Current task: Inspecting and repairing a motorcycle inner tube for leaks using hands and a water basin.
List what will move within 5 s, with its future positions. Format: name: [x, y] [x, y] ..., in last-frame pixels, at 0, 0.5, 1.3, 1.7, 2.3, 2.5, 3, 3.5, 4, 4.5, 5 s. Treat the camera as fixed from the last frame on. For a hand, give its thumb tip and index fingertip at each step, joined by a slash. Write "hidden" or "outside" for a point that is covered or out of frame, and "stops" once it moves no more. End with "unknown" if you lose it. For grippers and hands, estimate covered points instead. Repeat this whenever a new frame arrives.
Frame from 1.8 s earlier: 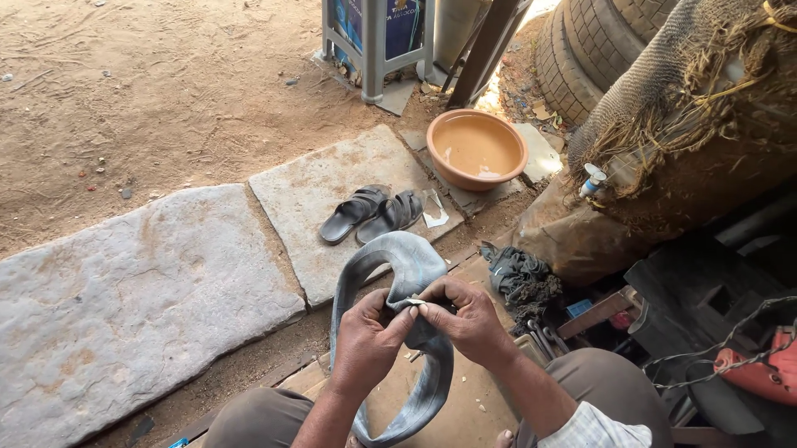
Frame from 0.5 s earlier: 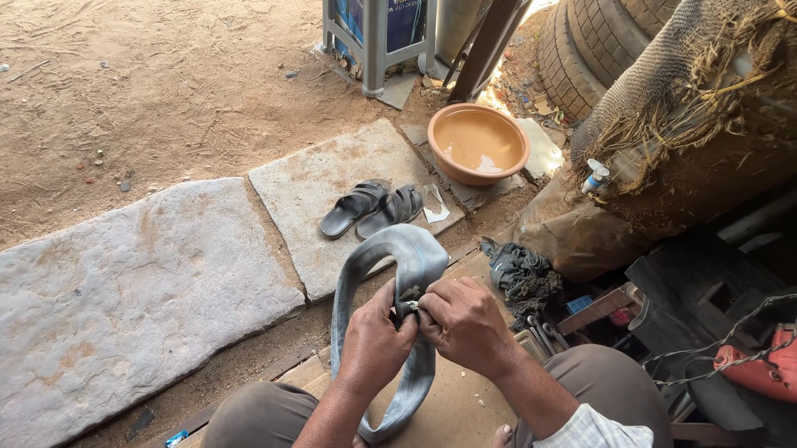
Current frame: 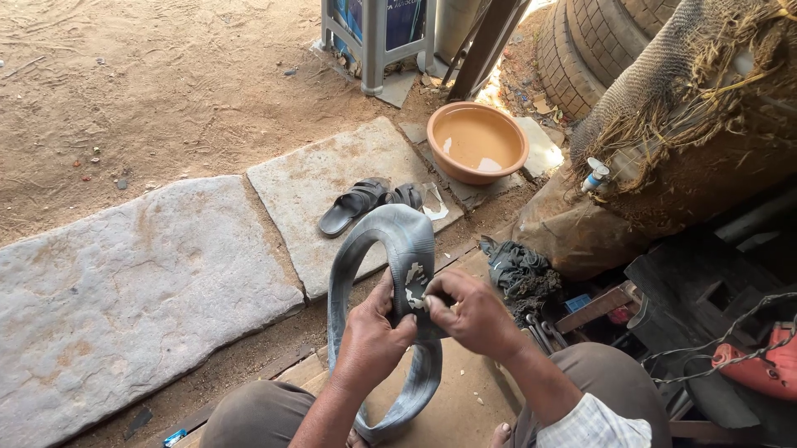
gray rubber motorcycle inner tube: [410, 271] [414, 273] [396, 270] stops
left hand: [413, 318]/[398, 262] [411, 315]/[398, 260] [404, 302]/[387, 255] [405, 303]/[389, 259] [405, 299]/[388, 255] [406, 301]/[394, 262] [403, 304]/[391, 256] [403, 304]/[383, 256] [400, 296]/[388, 260] stops
right hand: [429, 300]/[430, 294] [468, 259]/[461, 250] [418, 309]/[416, 286] [416, 304]/[418, 297] [415, 305]/[415, 296] [418, 304]/[414, 298] [417, 305]/[411, 296] [415, 306]/[415, 297] [412, 308]/[412, 288] stops

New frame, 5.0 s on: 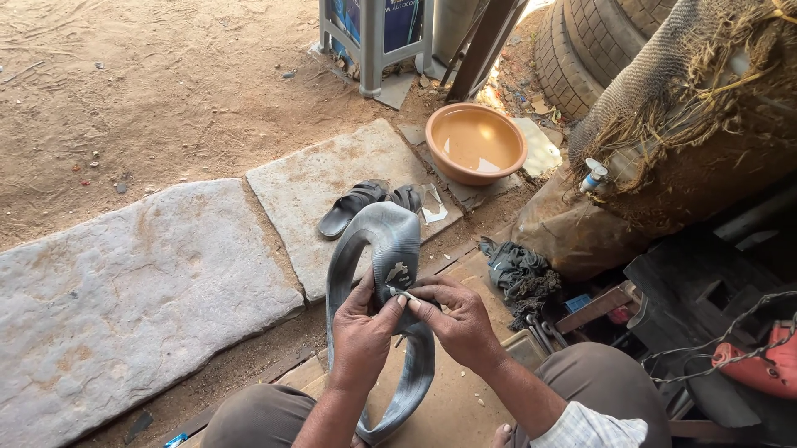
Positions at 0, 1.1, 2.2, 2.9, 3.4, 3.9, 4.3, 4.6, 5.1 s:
gray rubber motorcycle inner tube: [396, 271] [394, 269] [401, 271] [419, 273] [412, 291] [408, 285] [414, 285] [413, 284] [397, 276]
left hand: [401, 297]/[389, 264] [400, 297]/[377, 257] [401, 300]/[381, 257] [404, 303]/[411, 278] [387, 286]/[403, 295] [386, 283]/[397, 287] [395, 287]/[405, 291] [395, 287]/[405, 291] [401, 289]/[376, 281]
right hand: [414, 305]/[407, 294] [415, 305]/[415, 293] [452, 270]/[444, 272] [449, 263]/[426, 273] [434, 290]/[418, 286] [422, 308]/[416, 292] [433, 287]/[415, 285] [431, 287]/[414, 288] [421, 296]/[404, 286]

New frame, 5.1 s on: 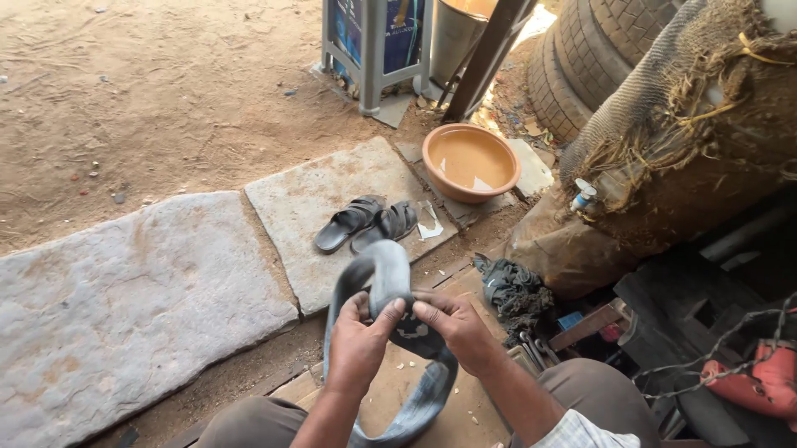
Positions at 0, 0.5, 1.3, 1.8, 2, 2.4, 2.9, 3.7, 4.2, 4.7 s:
gray rubber motorcycle inner tube: [394, 289] [388, 304] [380, 292] [381, 297] [366, 294] [388, 298] [372, 298] [374, 290] stops
left hand: [398, 302]/[373, 294] [374, 304]/[391, 321] [384, 309]/[398, 298] [398, 312]/[395, 287] [378, 297]/[372, 279] [359, 287]/[361, 283] [342, 282]/[338, 282] [344, 286]/[336, 278] [352, 287]/[344, 287] [352, 287]/[347, 291]
right hand: [417, 309]/[400, 299] [391, 357]/[385, 351] [395, 326]/[395, 312] [416, 306]/[406, 301] [407, 326]/[400, 326] [425, 302]/[414, 301] [402, 329]/[407, 279] [392, 327]/[402, 276] [392, 332]/[391, 309] [402, 311]/[406, 288]

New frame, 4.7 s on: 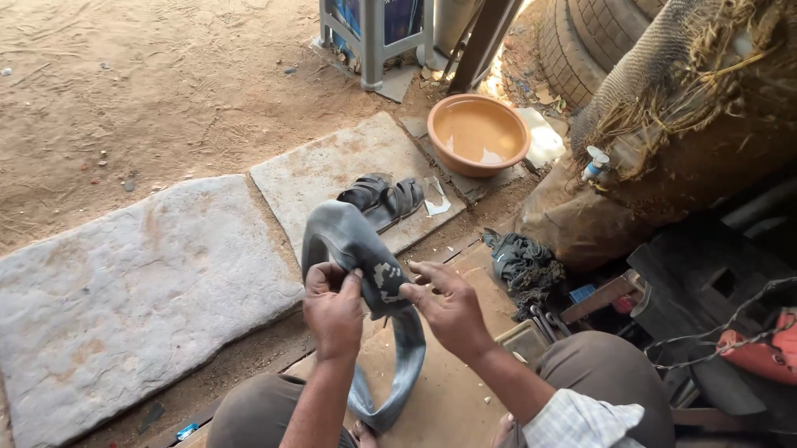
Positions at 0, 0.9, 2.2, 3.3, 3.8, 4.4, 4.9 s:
gray rubber motorcycle inner tube: [379, 269] [390, 277] [414, 275] [407, 273] [409, 272] [410, 274] [392, 270]
left hand: [355, 268]/[350, 272] [368, 275]/[358, 273] [407, 294]/[398, 279] [402, 292]/[385, 271] [405, 294]/[390, 274] [397, 286]/[409, 281] [389, 281]/[395, 274]
right hand: [405, 291]/[409, 268] [428, 272]/[418, 266] [444, 264]/[435, 266] [445, 272]/[431, 275] [438, 273]/[427, 273] [435, 275]/[421, 275] [409, 294]/[417, 273]

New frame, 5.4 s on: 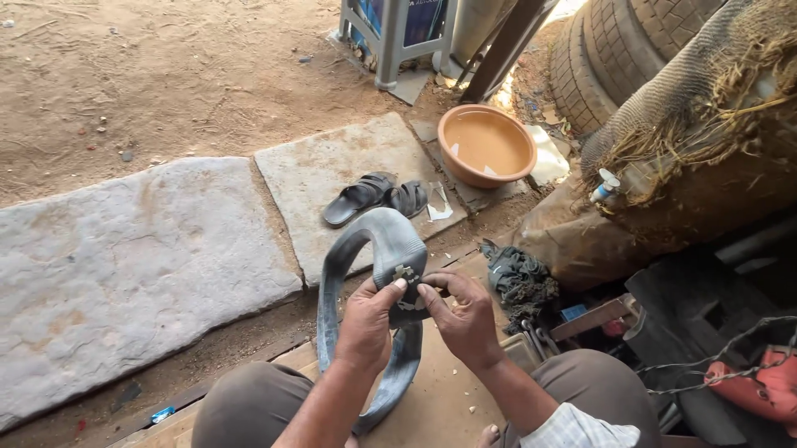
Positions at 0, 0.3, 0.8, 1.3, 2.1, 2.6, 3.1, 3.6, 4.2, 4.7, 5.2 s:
right hand: [424, 290]/[425, 282] [429, 289]/[433, 285] [435, 284]/[438, 287] [438, 281]/[438, 285] [431, 286]/[430, 281] [436, 283]/[431, 282] [443, 277]/[439, 276] [474, 260]/[464, 260] [422, 295]/[426, 277] [419, 292]/[428, 266] [420, 292]/[415, 281]

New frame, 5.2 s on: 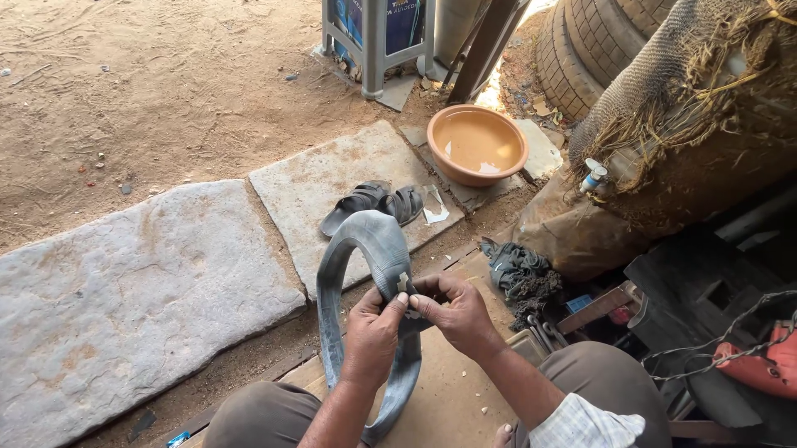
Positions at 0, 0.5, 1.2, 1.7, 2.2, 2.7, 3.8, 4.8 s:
right hand: [414, 299]/[409, 289] [417, 300]/[411, 293] [420, 296]/[416, 289] [421, 299]/[425, 293] [445, 278]/[436, 260] [423, 294]/[423, 278] [419, 296]/[413, 289] [414, 297]/[408, 288]

